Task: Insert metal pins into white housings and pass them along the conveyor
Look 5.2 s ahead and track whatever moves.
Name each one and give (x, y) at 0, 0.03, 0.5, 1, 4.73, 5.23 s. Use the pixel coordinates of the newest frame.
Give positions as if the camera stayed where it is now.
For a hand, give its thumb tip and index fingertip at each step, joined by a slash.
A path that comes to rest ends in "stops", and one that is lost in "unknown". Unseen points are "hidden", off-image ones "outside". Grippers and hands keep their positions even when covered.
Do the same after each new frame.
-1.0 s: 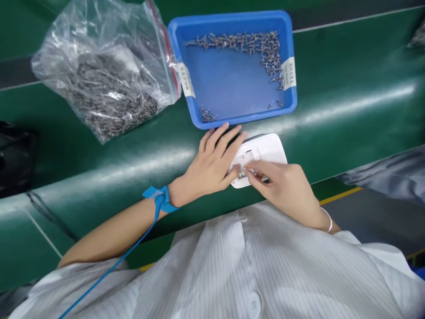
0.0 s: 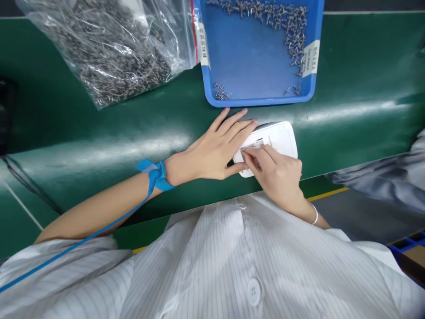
white plastic housing: (269, 146) (269, 146) (268, 146) (260, 155) hidden hidden
yellow-handled pressing tool: hidden hidden hidden hidden (295, 114) (279, 134)
left hand: (252, 169)/(261, 125) (252, 169)/(261, 124) (250, 166)/(260, 128) (248, 150)/(255, 128) unknown

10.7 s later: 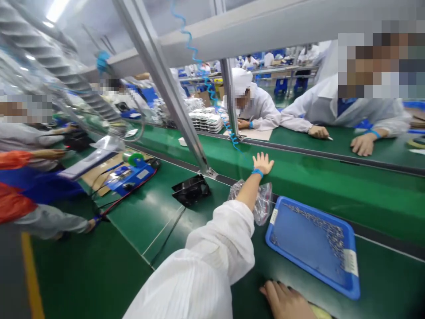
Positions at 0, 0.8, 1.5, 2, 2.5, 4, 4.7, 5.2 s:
yellow-handled pressing tool: (320, 312) (318, 309) (309, 298) (299, 289) (303, 292) (318, 305) (312, 299) (307, 292)
left hand: (273, 163)/(268, 155) (262, 158)/(257, 152) (277, 145)/(268, 134) (286, 168)/(282, 159) (317, 172)/(315, 161) (292, 171)/(292, 162) (281, 168)/(281, 160) (274, 166)/(275, 158)
right hand: (264, 290)/(267, 295) (260, 292)/(269, 298) (255, 287)/(264, 289) (259, 283)/(259, 280) (252, 287)/(261, 284) (262, 296)/(271, 299) (259, 296)/(263, 289) (255, 288)/(264, 287)

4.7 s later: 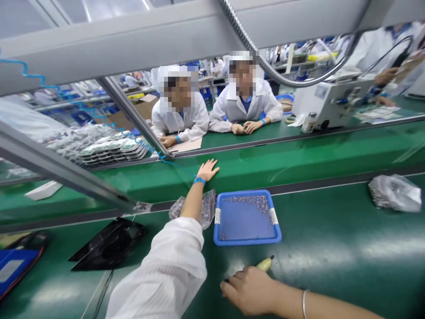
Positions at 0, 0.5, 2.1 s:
left hand: (219, 169)/(218, 161) (213, 170)/(212, 162) (240, 164)/(237, 156)
right hand: (226, 299)/(228, 290) (224, 293)/(231, 286) (261, 278)/(255, 263)

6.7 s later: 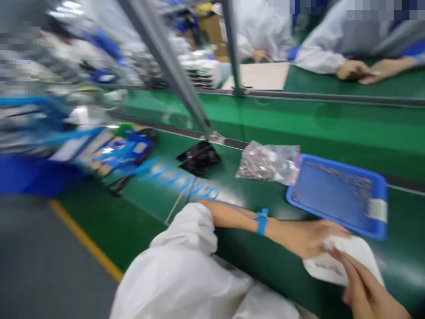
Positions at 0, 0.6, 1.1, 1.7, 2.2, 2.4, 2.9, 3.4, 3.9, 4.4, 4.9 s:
white plastic housing: (344, 261) (345, 254) (346, 257) (346, 257) (346, 256) (347, 256) (347, 255) (347, 254) (347, 255) (338, 262) (333, 259)
yellow-handled pressing tool: hidden hidden hidden hidden hidden hidden hidden hidden hidden (345, 250) (335, 239)
left hand: (329, 251)/(347, 242) (325, 260)/(336, 231) (326, 266)/(338, 231) (324, 268)/(337, 232) (324, 265)/(337, 231) (324, 265)/(336, 231) (326, 266)/(337, 231) (326, 265)/(337, 231) (322, 262)/(340, 232) (322, 244)/(338, 234) (321, 247)/(339, 232)

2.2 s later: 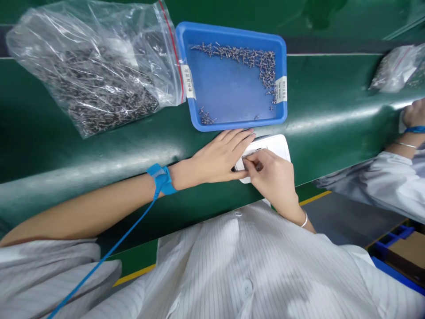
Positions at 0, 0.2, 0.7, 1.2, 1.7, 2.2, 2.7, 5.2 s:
white plastic housing: (264, 154) (265, 153) (265, 153) (265, 153) (265, 153) (260, 162) (256, 163) hidden
yellow-handled pressing tool: hidden hidden hidden hidden hidden (265, 163) (255, 155) hidden
left hand: (251, 173)/(255, 136) (252, 172)/(254, 136) (253, 173)/(255, 136) (253, 172)/(255, 136) (250, 171)/(257, 136) (246, 157)/(257, 138) (246, 159)/(257, 136) outside
right hand: (248, 160)/(250, 165) (248, 158)/(250, 162) (248, 158)/(247, 159) (249, 159)/(248, 158) (247, 158)/(247, 157) (321, 145)/(261, 149) (347, 104)/(297, 155) (271, 105)/(267, 106)

